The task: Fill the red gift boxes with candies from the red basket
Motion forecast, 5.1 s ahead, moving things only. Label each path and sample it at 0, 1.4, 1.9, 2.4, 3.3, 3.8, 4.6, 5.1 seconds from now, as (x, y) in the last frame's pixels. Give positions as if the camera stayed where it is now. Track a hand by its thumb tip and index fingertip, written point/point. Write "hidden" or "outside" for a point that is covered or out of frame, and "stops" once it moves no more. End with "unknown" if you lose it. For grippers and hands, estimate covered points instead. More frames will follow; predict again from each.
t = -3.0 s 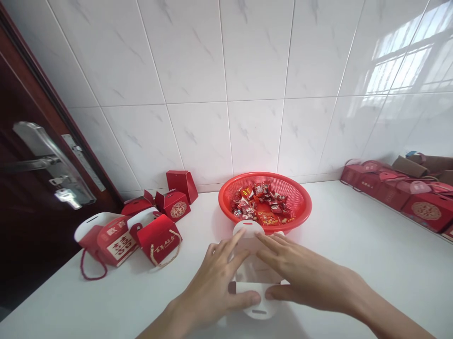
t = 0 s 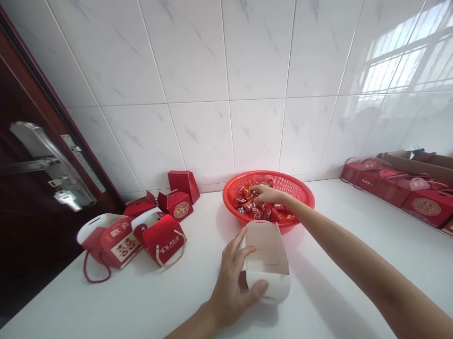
right hand: (255, 203)/(248, 200) (270, 205)/(261, 204) (271, 224)/(260, 205) (273, 210)/(258, 199) (272, 194)/(265, 187) (272, 193)/(265, 188) (269, 191)/(266, 189) (271, 194)/(266, 191)

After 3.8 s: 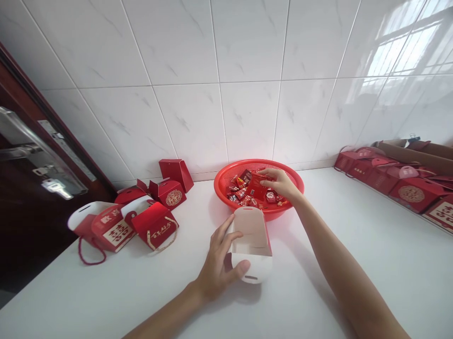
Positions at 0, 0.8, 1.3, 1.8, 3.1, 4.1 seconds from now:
red and gold snack packet: (259, 188) (257, 186) (257, 188) (253, 181) (225, 184) (231, 191)
left hand: (248, 260)/(244, 237) (248, 260)/(243, 237) (248, 261)/(243, 237) (241, 251)/(241, 234) (226, 190)/(219, 186) (227, 194)/(223, 187)
right hand: (261, 182)/(255, 176) (258, 179)/(256, 178) (260, 183)/(256, 179) (259, 181)/(259, 180) (253, 182)/(249, 179) (243, 193)/(243, 191)

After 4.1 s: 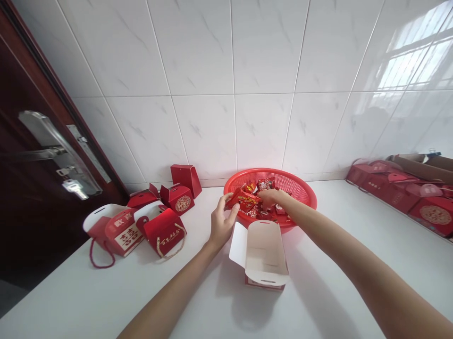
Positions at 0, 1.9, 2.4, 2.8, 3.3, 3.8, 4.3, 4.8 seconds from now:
red snack packet with yellow print: hidden (254, 188) (254, 188) (254, 188) (254, 188) (254, 188) (258, 189) (254, 168)
left hand: (238, 204)/(234, 196) (241, 198)/(236, 210) (240, 199)/(238, 209) (240, 200)/(238, 210) (241, 200)/(238, 211) (241, 200)/(238, 210) (241, 200)/(239, 210) (240, 201)/(241, 201)
right hand: (252, 203)/(252, 200) (268, 192)/(269, 190) unknown

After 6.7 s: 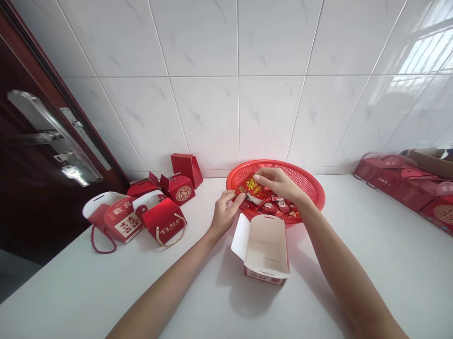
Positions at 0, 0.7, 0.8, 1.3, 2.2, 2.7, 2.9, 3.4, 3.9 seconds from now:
red double-happiness gift box with white interior: (265, 250) (265, 250) (265, 250) (265, 250) (265, 250) (265, 250) (276, 261) (268, 257) (268, 261)
small red and white wrapped candy: (240, 196) (235, 197) (236, 198) (238, 198) (235, 196) (243, 202) (246, 207) (243, 205) (261, 253)
red snack packet with yellow print: (251, 187) (246, 187) (248, 188) (250, 186) (267, 199) (269, 245) (267, 247) (270, 239) (273, 239)
left hand: (245, 193)/(246, 202) (236, 188)/(238, 200) (236, 189)/(238, 199) (238, 189)/(242, 194) (234, 185)/(239, 187) (247, 201)/(247, 198) (252, 207)/(252, 203) (249, 205)/(250, 200) (264, 246)/(271, 244)
right hand: (253, 176)/(258, 185) (256, 185)/(256, 182) (256, 189)/(256, 186) (258, 179)/(260, 182) (260, 193)/(258, 193) (270, 241)/(278, 240) (275, 243)/(274, 244) (268, 234)/(267, 242) (287, 243)/(273, 250)

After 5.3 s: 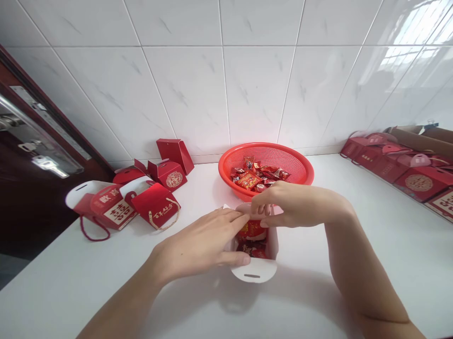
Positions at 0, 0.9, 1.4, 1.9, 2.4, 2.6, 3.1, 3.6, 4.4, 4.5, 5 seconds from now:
red double-happiness gift box with white interior: (255, 245) (252, 241) (256, 240) (256, 239) (253, 239) (252, 240) (253, 241) (253, 242) (250, 219) (250, 221) (258, 230)
left hand: (253, 256)/(254, 234) (242, 220)/(249, 215) (254, 252)/(264, 234) (261, 241)/(259, 237) (246, 229)/(239, 229) (244, 228)/(235, 225) (250, 229)/(248, 226) (250, 267)/(250, 230) (240, 193)/(243, 196) (241, 192)/(242, 197) (252, 204)/(252, 205)
right hand: (263, 221)/(261, 226) (266, 224)/(255, 227) (270, 218)/(259, 222) (272, 209)/(266, 211) (266, 216)/(262, 217) (263, 219)/(257, 220) (266, 222)/(256, 232) (264, 224)/(259, 234) (249, 193)/(246, 204) (250, 192)/(250, 206) (257, 206)/(258, 213)

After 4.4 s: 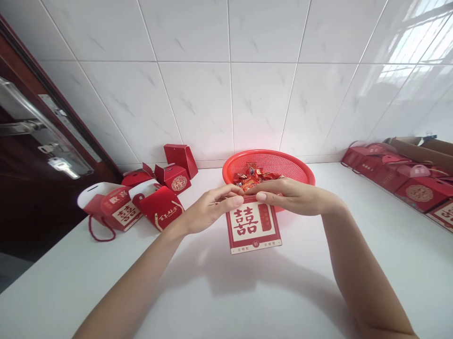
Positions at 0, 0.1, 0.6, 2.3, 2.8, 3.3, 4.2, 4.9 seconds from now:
red double-happiness gift box with white interior: (253, 223) (253, 225) (262, 234) (343, 218) (350, 213) stops
red gift box with cream rope handle: (160, 205) (160, 205) (160, 205) (160, 205) (160, 205) (160, 205) (169, 206) (253, 237)
left hand: (245, 198)/(246, 201) (246, 197)/(246, 202) (256, 209)/(255, 210) (349, 236)/(337, 208) (357, 240)/(342, 203) (364, 279)/(366, 278) (180, 202)/(172, 206) (274, 231)/(265, 235)
right hand: (253, 198)/(250, 209) (255, 197)/(253, 211) (261, 211)/(261, 218) unknown

